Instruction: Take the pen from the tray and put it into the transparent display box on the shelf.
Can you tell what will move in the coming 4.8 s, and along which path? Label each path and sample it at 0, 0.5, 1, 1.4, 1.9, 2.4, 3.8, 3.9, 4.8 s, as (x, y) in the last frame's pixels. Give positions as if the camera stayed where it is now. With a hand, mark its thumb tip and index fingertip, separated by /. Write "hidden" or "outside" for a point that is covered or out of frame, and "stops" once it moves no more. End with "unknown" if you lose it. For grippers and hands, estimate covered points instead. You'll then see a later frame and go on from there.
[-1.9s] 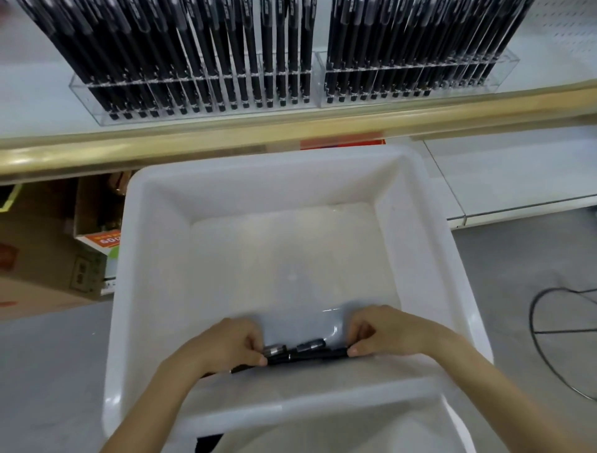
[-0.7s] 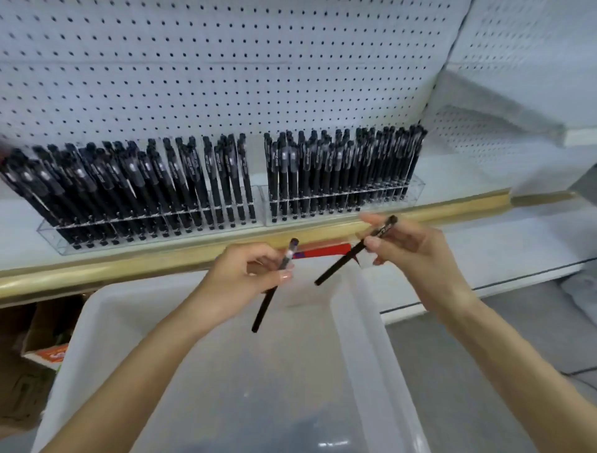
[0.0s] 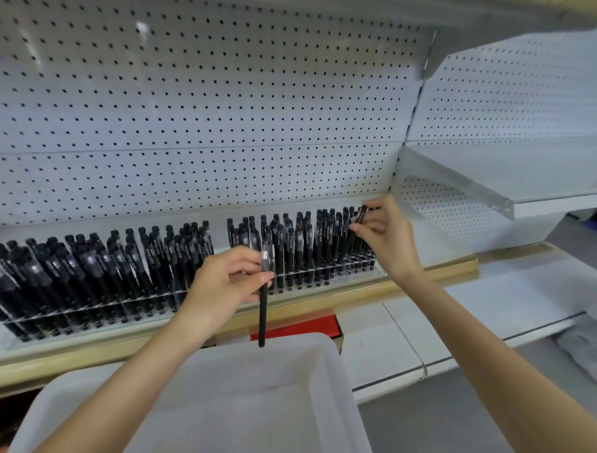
black gel pen: (353, 234) (343, 242) hidden hidden hidden hidden hidden hidden hidden
black gel pen: (264, 295) (279, 297) (314, 302) (362, 232) (352, 240) (347, 247) hidden hidden hidden
left hand: (272, 273)/(270, 260) (286, 271)/(286, 254) (317, 277)/(304, 266) (292, 295)/(288, 283) (289, 309)/(288, 275) (287, 314)/(280, 286) outside outside outside
right hand: (352, 222)/(364, 207) (340, 234)/(341, 209) (314, 259)/(313, 265) (370, 207)/(381, 189) (354, 224)/(360, 213) (350, 236)/(347, 211) outside outside outside

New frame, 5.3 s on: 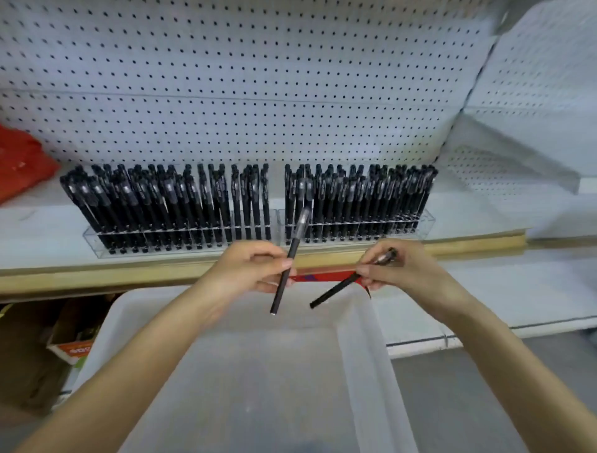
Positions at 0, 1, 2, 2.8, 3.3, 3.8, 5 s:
black gel pen: (353, 278) (426, 182) (405, 203) hidden hidden hidden hidden
black gel pen: (290, 262) (345, 210) (343, 215) (404, 222) (405, 220) (461, 175) (417, 200)
left hand: (291, 263)/(295, 262) (347, 216)/(349, 212) (345, 219)/(346, 218) (405, 234)/(409, 232) (401, 230)/(406, 229) (357, 242)/(357, 213) (351, 248)/(347, 219)
right hand: (357, 271)/(360, 267) (431, 168)/(448, 149) (414, 189)/(410, 175) (410, 181)/(399, 175) (422, 191)/(427, 155) (467, 162)/(503, 150) (421, 188)/(420, 173)

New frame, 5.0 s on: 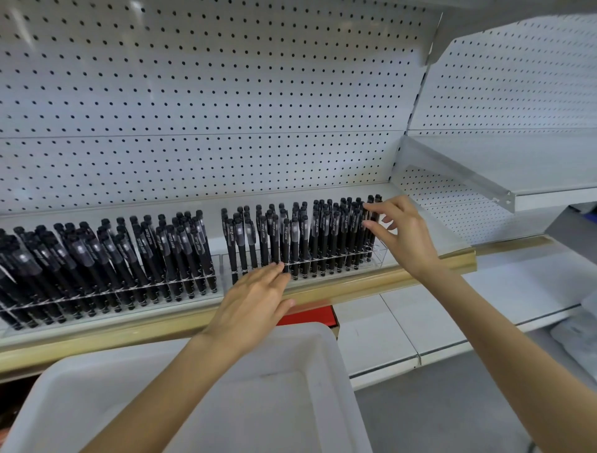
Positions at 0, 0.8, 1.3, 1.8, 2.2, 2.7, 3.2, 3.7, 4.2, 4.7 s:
black gel pen: hidden outside outside outside outside (313, 356) (395, 217) (390, 216) (373, 232) (372, 233)
left hand: (299, 294)/(294, 260) (233, 440)/(237, 395) outside outside outside (301, 394)/(299, 399) (301, 291)/(301, 257) (291, 313)/(288, 284) (288, 321)/(287, 285) (288, 324)/(287, 285)
right hand: (366, 221)/(364, 205) (300, 362)/(295, 324) outside outside outside (317, 327)/(327, 299) (411, 207)/(420, 183) (399, 202)/(409, 181) (376, 220)/(377, 208) (371, 222)/(372, 202)

